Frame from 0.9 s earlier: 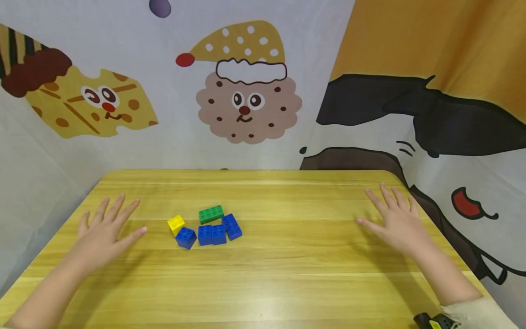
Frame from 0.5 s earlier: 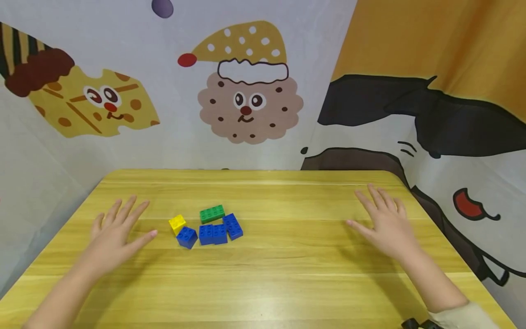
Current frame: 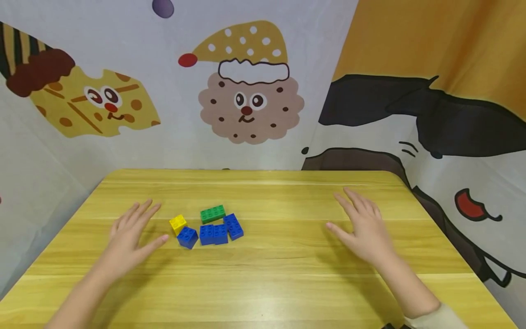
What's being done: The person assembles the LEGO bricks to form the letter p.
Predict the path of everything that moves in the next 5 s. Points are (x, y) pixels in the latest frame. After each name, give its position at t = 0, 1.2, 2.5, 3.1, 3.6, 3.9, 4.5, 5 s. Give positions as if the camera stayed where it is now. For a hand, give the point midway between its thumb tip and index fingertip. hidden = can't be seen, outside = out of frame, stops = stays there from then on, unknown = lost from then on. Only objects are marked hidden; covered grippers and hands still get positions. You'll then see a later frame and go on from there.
blue square LEGO brick: (187, 238) (187, 238) (190, 240) (190, 240) (190, 240) (191, 239) (192, 236) (201, 236)
blue square LEGO brick: (220, 234) (220, 234) (221, 234) (221, 234) (220, 234) (224, 234) (234, 235) (249, 237)
left hand: (163, 220) (186, 238) (190, 240) (189, 240) (189, 240) (189, 239) (191, 237) (202, 236)
right hand: (333, 210) (258, 226) (220, 231) (220, 233) (220, 233) (224, 231) (235, 233) (250, 237)

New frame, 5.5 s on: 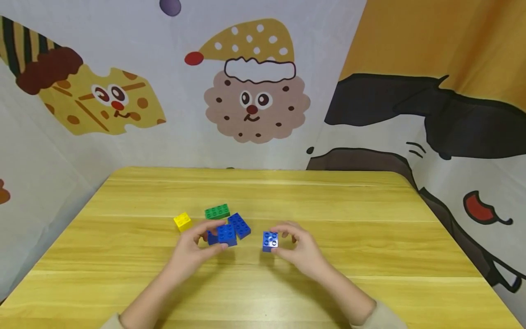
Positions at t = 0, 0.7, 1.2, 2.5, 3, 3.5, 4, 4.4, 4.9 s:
blue square LEGO brick: (227, 235) (253, 236) (269, 236) (284, 240) stops
blue square LEGO brick: (270, 241) (281, 245) (284, 250) (282, 258) stops
left hand: (227, 236) (255, 237) (271, 237) (286, 241) (286, 243) stops
right hand: (272, 242) (283, 246) (286, 250) stops

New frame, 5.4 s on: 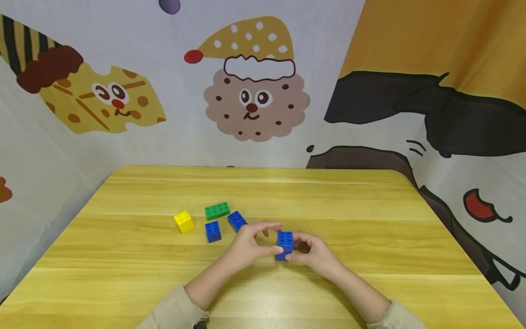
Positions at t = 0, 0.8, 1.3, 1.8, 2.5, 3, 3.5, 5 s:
green rectangular LEGO brick: (217, 210) (217, 210) (217, 210) (217, 210) (217, 211) (217, 212) (217, 211) (249, 210)
left hand: (284, 238) (259, 216) (231, 203) (220, 202) (218, 209) (217, 213) (217, 212) (250, 210)

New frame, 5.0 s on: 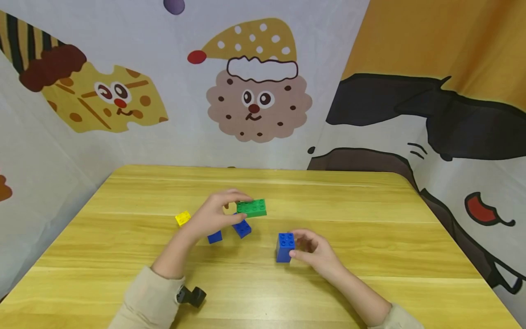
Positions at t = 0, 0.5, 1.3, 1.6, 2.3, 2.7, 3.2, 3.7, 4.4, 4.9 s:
green rectangular LEGO brick: (251, 208) (265, 217) (283, 228) (289, 230) (295, 235) stops
left hand: (251, 210) (265, 218) (283, 230) (288, 231) (294, 236) (295, 237) (296, 238) (295, 239) (293, 237) (279, 232)

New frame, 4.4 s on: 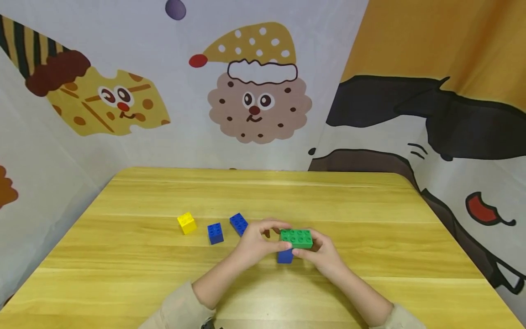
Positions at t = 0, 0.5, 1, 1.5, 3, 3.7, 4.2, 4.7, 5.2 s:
yellow square LEGO brick: (187, 223) (187, 223) (187, 223) (187, 223) (187, 223) (187, 222) (186, 220) (195, 218) (212, 223)
left hand: (294, 237) (280, 233) (256, 231) (228, 229) (180, 220) (182, 223) (182, 220) (191, 219) (209, 224)
right hand: (293, 245) (294, 244) (294, 244) (295, 244) (307, 243) stops

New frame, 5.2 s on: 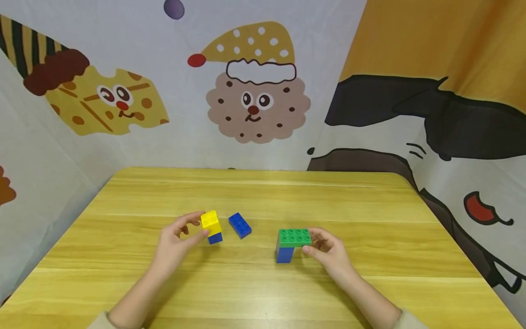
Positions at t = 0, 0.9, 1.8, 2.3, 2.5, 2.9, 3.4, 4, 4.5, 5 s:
yellow square LEGO brick: (210, 223) (251, 225) (281, 225) (289, 228) stops
left hand: (208, 224) (249, 226) (279, 224) (288, 227) (288, 228) (288, 228) (289, 230) (289, 230) (277, 228) (245, 226)

